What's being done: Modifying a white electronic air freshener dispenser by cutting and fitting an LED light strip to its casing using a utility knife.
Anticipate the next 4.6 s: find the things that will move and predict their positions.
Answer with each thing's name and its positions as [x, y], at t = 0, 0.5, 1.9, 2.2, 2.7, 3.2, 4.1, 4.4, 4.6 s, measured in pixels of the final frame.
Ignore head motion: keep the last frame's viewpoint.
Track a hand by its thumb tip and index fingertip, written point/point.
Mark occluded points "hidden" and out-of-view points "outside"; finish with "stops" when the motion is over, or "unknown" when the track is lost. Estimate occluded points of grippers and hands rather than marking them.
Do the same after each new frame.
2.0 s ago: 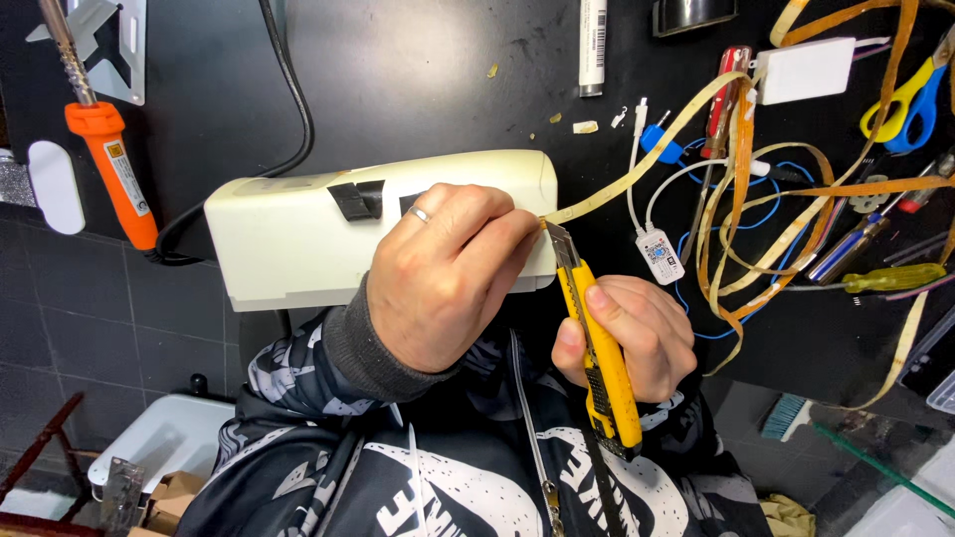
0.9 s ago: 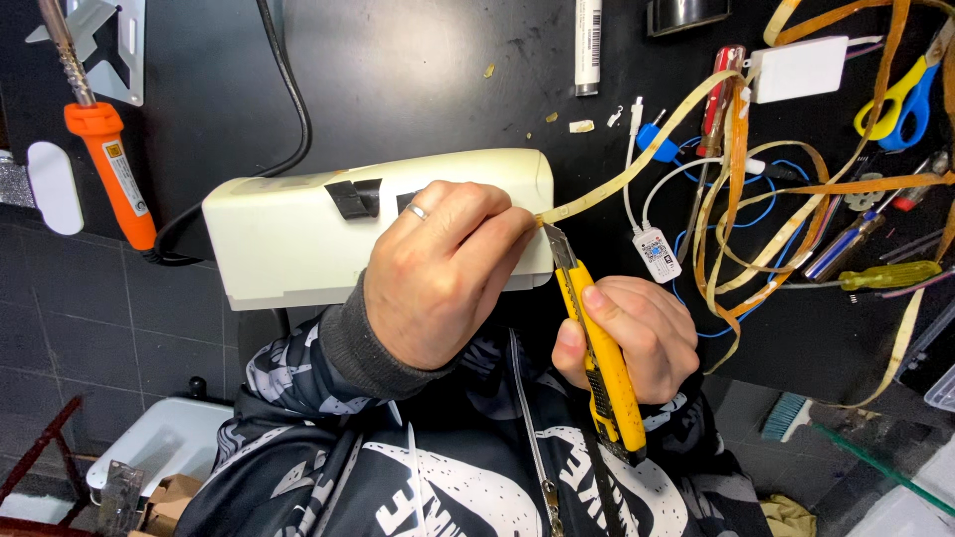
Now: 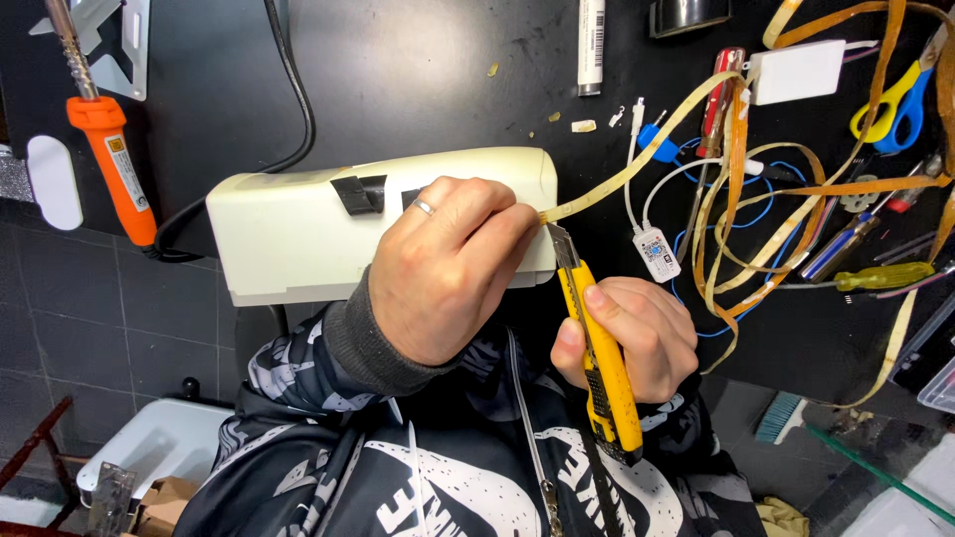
yellow utility knife: [597, 346] [600, 349] [628, 349] [627, 349] [641, 351] [647, 364] [635, 354] [627, 342] [631, 347]
white air freshener dispenser: [378, 225] [378, 225] [378, 225] [378, 225] [378, 225] [378, 225] [378, 225] [391, 241] [406, 242]
yellowish LED light strip: [634, 166] [634, 165] [597, 183] [597, 183] [597, 183] [597, 183] [597, 183] [593, 188] [600, 185]
left hand: [526, 214]/[525, 218] [526, 217]/[526, 221] [361, 313]/[340, 292] [360, 303]/[353, 293] [339, 331]/[334, 337] [262, 334]/[260, 344] [181, 288]/[148, 274] [319, 288]/[177, 190] [320, 295]/[214, 202]
right hand: [572, 323]/[592, 296] [577, 327]/[593, 297] [601, 340]/[651, 301] [601, 332]/[651, 300] [622, 343]/[667, 308] [621, 348]/[667, 314] [619, 351]/[661, 298] [605, 335]/[650, 301] [615, 334]/[657, 309]

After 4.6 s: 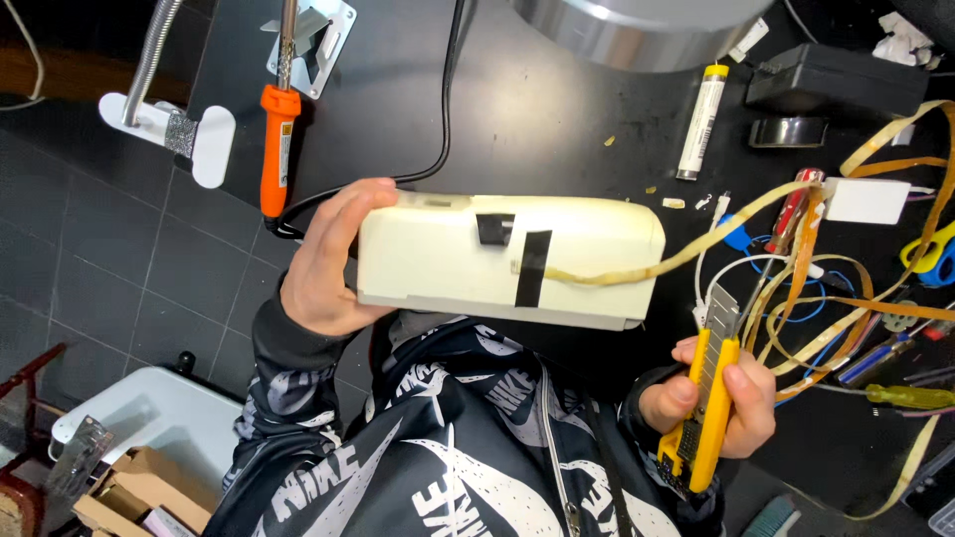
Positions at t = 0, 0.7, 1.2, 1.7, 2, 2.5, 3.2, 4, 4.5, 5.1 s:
yellow utility knife: [706, 397] [704, 390] [703, 393] [700, 396] [697, 400] [694, 382] [708, 390] [710, 378] [729, 402] [741, 409]
white air freshener dispenser: [509, 261] [522, 280] [521, 282] [517, 276] [514, 260] [507, 239] stops
yellowish LED light strip: [689, 251] [693, 304] [693, 305] [689, 304] [699, 267] [698, 230] [711, 236] [739, 253] [734, 235] [734, 235]
left hand: [421, 291]/[374, 190] [411, 294]/[395, 275] [389, 295]/[398, 283] [407, 294]/[393, 272] [420, 278]/[404, 223] [429, 271]/[413, 203] [649, 274]/[660, 267] [646, 280]/[688, 282] [567, 303]/[575, 270] [565, 306]/[577, 276]
right hand: [693, 382]/[736, 367] [687, 389]/[730, 378] [690, 399]/[733, 387] [685, 395]/[729, 384] [683, 386]/[725, 381] [671, 363]/[702, 341] [683, 365]/[714, 344] [680, 353]/[723, 333] [703, 372]/[752, 351] [715, 383]/[755, 360]

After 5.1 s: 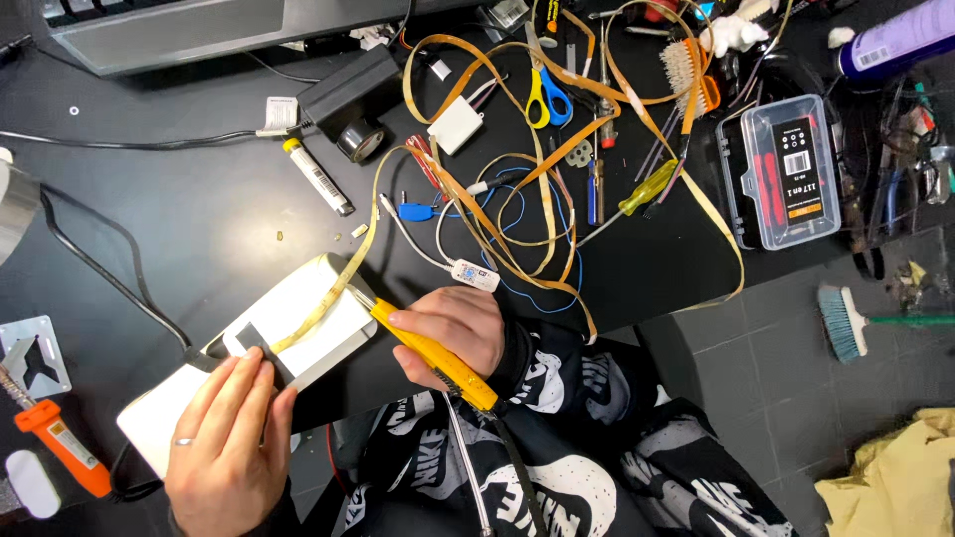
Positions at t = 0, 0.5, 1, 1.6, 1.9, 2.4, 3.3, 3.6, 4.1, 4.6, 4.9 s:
yellow utility knife: [428, 352] [421, 350] [422, 348] [423, 349] [424, 344] [408, 347] [391, 349] stops
left hand: [287, 389]/[271, 365] [276, 377]/[265, 364] [270, 374]/[261, 369] [312, 315]/[311, 308] [311, 315]/[308, 305] [283, 317]/[300, 302] [288, 321]/[304, 291] [296, 310]/[303, 292] [290, 300]/[298, 297] stops
right hand: [397, 352]/[395, 318] [396, 353]/[391, 319] [394, 348]/[385, 321] [396, 349]/[392, 319] [395, 343]/[394, 312] [376, 341]/[387, 315] [371, 343]/[377, 323] [375, 342]/[382, 324] stops

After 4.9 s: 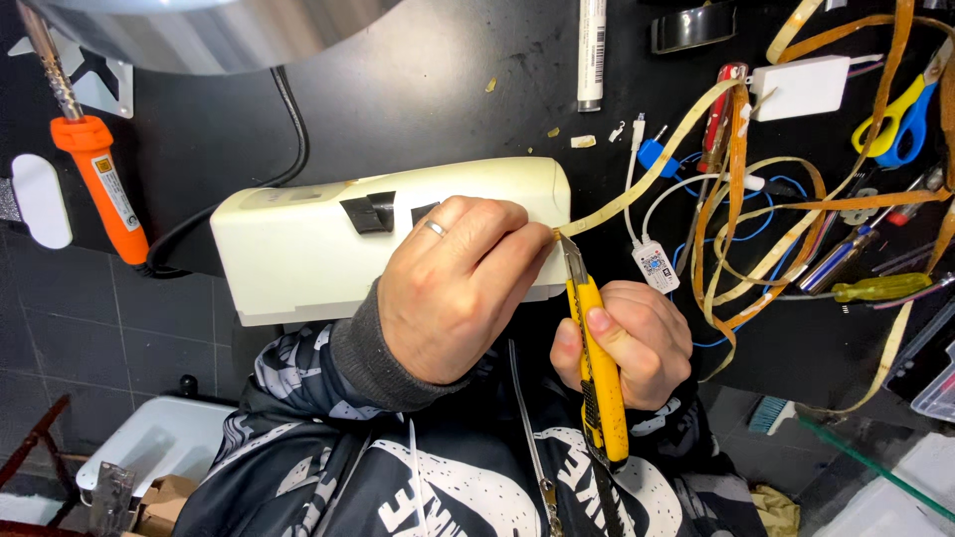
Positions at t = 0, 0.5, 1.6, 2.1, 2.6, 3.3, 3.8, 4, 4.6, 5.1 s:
yellow utility knife: [597, 354] [599, 361] [597, 355] [600, 355] [600, 356] [607, 365] [606, 369] [608, 365] [707, 402] [671, 404]
yellowish LED light strip: [639, 185] [638, 183] [639, 186] [638, 189] [638, 192] [639, 189] [639, 190] [640, 198] [645, 205] [627, 224]
left hand: [539, 240]/[543, 232] [538, 238]/[542, 235] [539, 243]/[545, 233] [539, 241]/[544, 234] [535, 243]/[546, 232] [543, 241]/[544, 236] [541, 245]/[542, 236] [540, 245]/[544, 241] [555, 249]/[549, 243] [511, 292]/[526, 262]
right hand: [572, 324]/[598, 319] [573, 331]/[601, 325] [571, 330]/[595, 322] [573, 332]/[597, 323] [573, 327]/[598, 319] [576, 329]/[597, 323] [576, 332]/[598, 325] [573, 329]/[601, 322] [707, 417]/[678, 325] [654, 388]/[669, 323]

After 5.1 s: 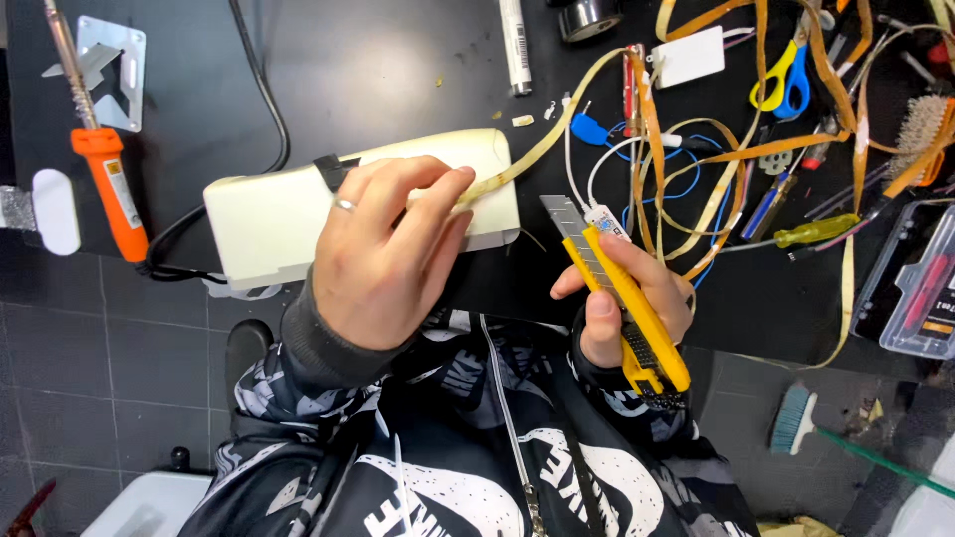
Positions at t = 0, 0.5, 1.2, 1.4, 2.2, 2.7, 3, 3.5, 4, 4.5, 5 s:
yellow utility knife: [619, 306] [569, 291] [540, 263] [540, 262] [544, 264] [543, 267] [542, 270] stops
yellowish LED light strip: [549, 140] [552, 123] [537, 99] [534, 98] [538, 105] stops
left hand: [459, 203]/[465, 167] [453, 183]/[473, 183] [452, 174]/[474, 159] [456, 173]/[474, 157] [458, 175]/[477, 159] [467, 161]/[465, 176] stops
right hand: [601, 290]/[608, 237] [531, 243]/[555, 209] [507, 220]/[530, 200] [508, 221]/[533, 201] [510, 221]/[529, 201] [509, 218]/[524, 196] [511, 223]/[527, 202] stops

